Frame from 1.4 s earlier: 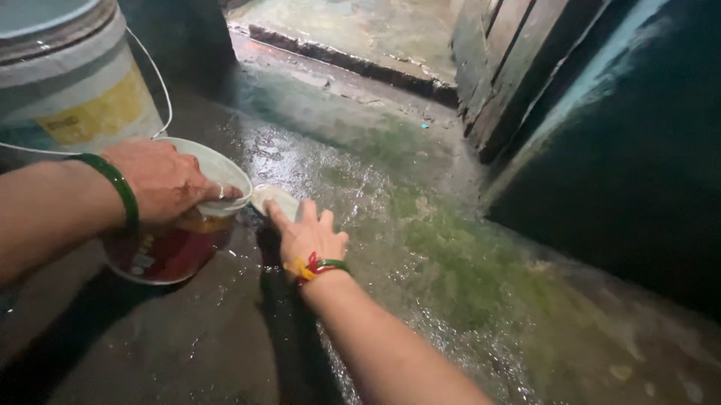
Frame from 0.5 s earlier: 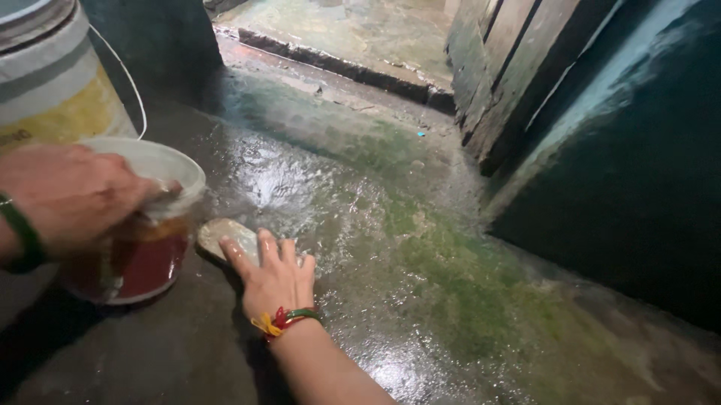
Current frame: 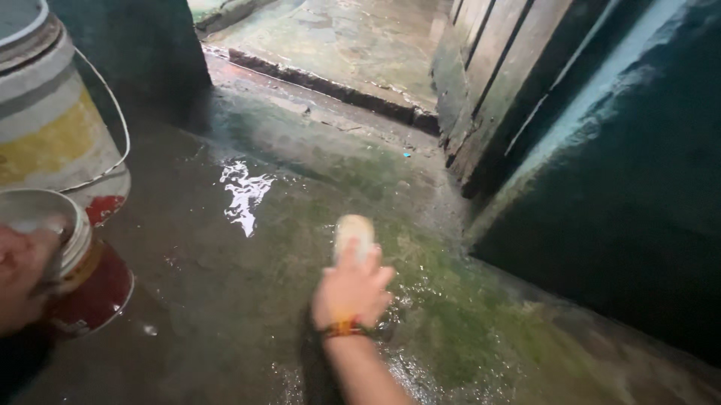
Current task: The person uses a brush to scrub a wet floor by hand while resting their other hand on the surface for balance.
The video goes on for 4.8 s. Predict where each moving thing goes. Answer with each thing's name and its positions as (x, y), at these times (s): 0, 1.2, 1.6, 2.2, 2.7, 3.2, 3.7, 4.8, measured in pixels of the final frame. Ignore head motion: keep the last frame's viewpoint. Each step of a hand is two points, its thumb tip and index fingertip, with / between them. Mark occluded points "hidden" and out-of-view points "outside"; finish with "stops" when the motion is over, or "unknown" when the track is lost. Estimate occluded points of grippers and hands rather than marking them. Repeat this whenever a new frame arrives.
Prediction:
wooden scrub brush: (355, 254) (317, 256) (314, 272) (308, 280) (320, 287) (318, 246) (319, 244) (430, 269)
left hand: (102, 254)/(86, 205) (306, 265)/(303, 224) (311, 293)/(300, 243) (291, 297)/(294, 256) (297, 312)/(302, 264) (285, 260)/(303, 219) (277, 279)/(283, 220) (280, 312)/(286, 233)
right hand: (329, 271)/(353, 237) (333, 271)/(310, 237) (327, 297)/(310, 252) (339, 303)/(308, 263) (350, 307)/(319, 268) (340, 265)/(312, 227) (309, 287)/(308, 245) (412, 290)/(428, 253)

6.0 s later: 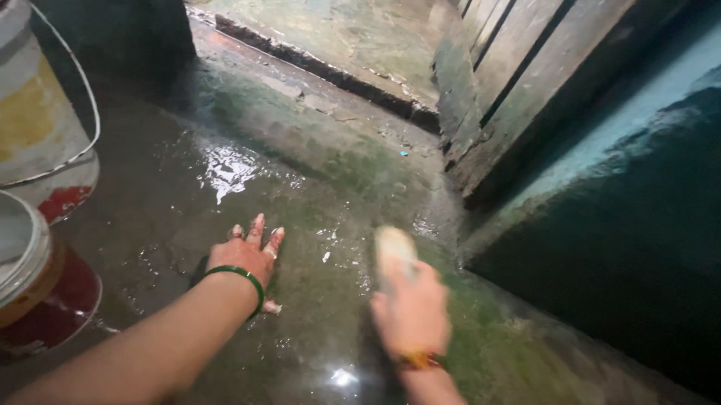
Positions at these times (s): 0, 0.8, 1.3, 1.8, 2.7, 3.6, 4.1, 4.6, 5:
wooden scrub brush: (400, 268) (442, 277) (314, 247) (368, 242) (302, 255) (426, 279) (322, 236) (406, 274) (425, 286)
left hand: (274, 316)/(280, 227) (273, 313)/(278, 225) (269, 316)/(281, 226) (266, 316)/(277, 225) (263, 314)/(277, 229) (269, 316)/(280, 228) (270, 312)/(275, 230) (267, 312)/(275, 224) (265, 311)/(264, 220)
right hand: (381, 300)/(395, 259) (418, 302)/(436, 274) (295, 284)/(312, 239) (340, 268)/(360, 237) (294, 295)/(301, 250) (417, 315)/(419, 275) (323, 267)/(309, 229) (387, 282)/(389, 249) (422, 305)/(410, 277)

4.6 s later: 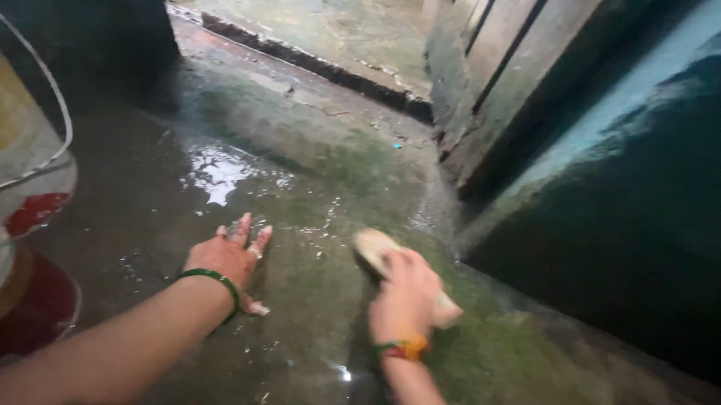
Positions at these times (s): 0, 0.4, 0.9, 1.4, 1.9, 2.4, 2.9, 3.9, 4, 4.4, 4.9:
wooden scrub brush: (403, 275) (424, 286) (314, 273) (477, 315) (503, 329) (365, 290) (474, 315) (391, 300) (481, 328) (416, 312) (546, 367)
left hand: (260, 318)/(267, 226) (258, 316)/(256, 223) (257, 315)/(251, 219) (259, 318)/(255, 226) (288, 346)/(301, 243) (304, 356)/(311, 251) (304, 355)/(314, 250) (307, 358)/(315, 253) (305, 360)/(314, 254) (303, 356)/(307, 255) (284, 356)/(291, 252)
right hand: (383, 283)/(384, 249) (421, 306)/(408, 277) (299, 284)/(297, 262) (447, 309)/(463, 277) (476, 326)/(487, 289) (335, 298)/(342, 254) (448, 304)/(463, 276) (366, 306)/(377, 271) (448, 318)/(464, 295) (385, 311)/(398, 277) (518, 340)/(539, 314)

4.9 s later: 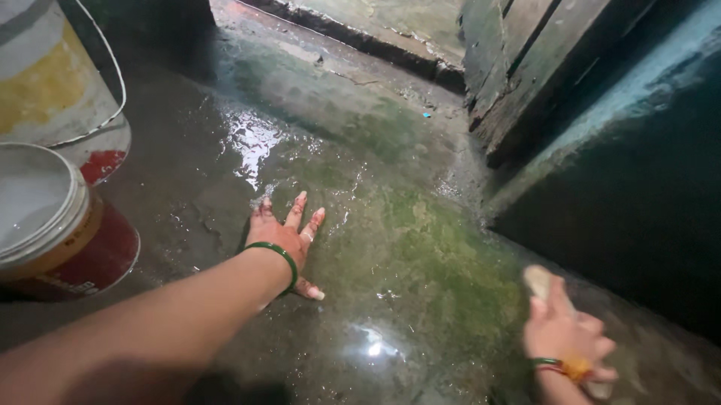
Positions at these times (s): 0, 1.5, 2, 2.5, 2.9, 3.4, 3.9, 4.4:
wooden scrub brush: (562, 326) (521, 297) (501, 290) (333, 275) (538, 315) (494, 288) (334, 269) (488, 287)
left hand: (315, 302)/(320, 209) (302, 304)/(311, 214) (303, 308)/(312, 218) stops
right hand: (536, 301)/(558, 278) (497, 289)/(532, 269) (476, 294)/(506, 267) (320, 289)/(347, 240) (512, 304)/(553, 281) (467, 293)/(499, 267) (316, 280)/(347, 236) (462, 286)/(497, 262)

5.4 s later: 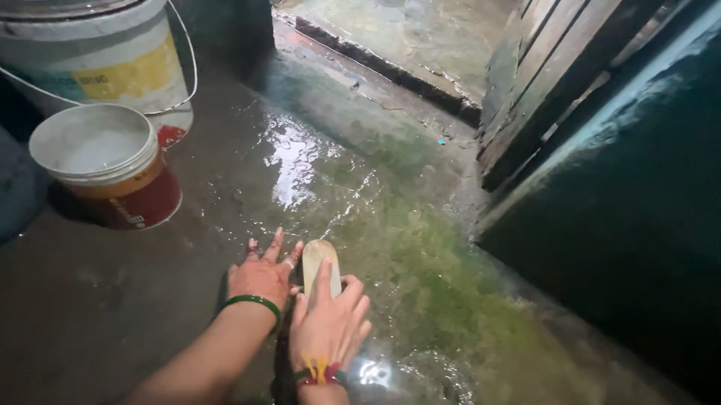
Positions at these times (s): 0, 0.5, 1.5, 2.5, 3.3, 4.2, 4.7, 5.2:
wooden scrub brush: (322, 285) (490, 340) (326, 287) (575, 390) (580, 399) (464, 326) (515, 344) (342, 290)
left hand: (295, 292)/(301, 243) (306, 305)/(297, 251) stops
right hand: (307, 298)/(335, 257) (462, 343)/(504, 324) (310, 307)/(336, 270) (548, 378)/(590, 380) (547, 386)/(585, 371) (440, 337)/(471, 327) (496, 344)/(529, 326) (325, 313)/(341, 278)

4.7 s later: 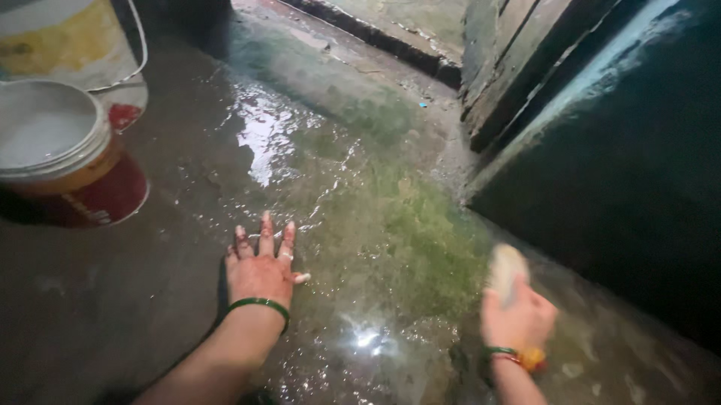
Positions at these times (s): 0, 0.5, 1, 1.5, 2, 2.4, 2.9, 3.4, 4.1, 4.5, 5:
wooden scrub brush: (509, 289) (342, 254) (423, 253) (536, 298) (358, 258) (513, 296) (517, 294) (346, 263) (338, 256) (573, 331) (397, 274)
right hand: (492, 291)/(521, 271) (326, 278)/(339, 242) (402, 267)/(427, 246) (514, 289)/(543, 282) (344, 289)/(361, 251) (490, 303)/(521, 287) (500, 298)/(521, 291) (338, 287)/(352, 249) (321, 283)/(338, 251) (554, 326)/(580, 329) (379, 303)/(395, 275)

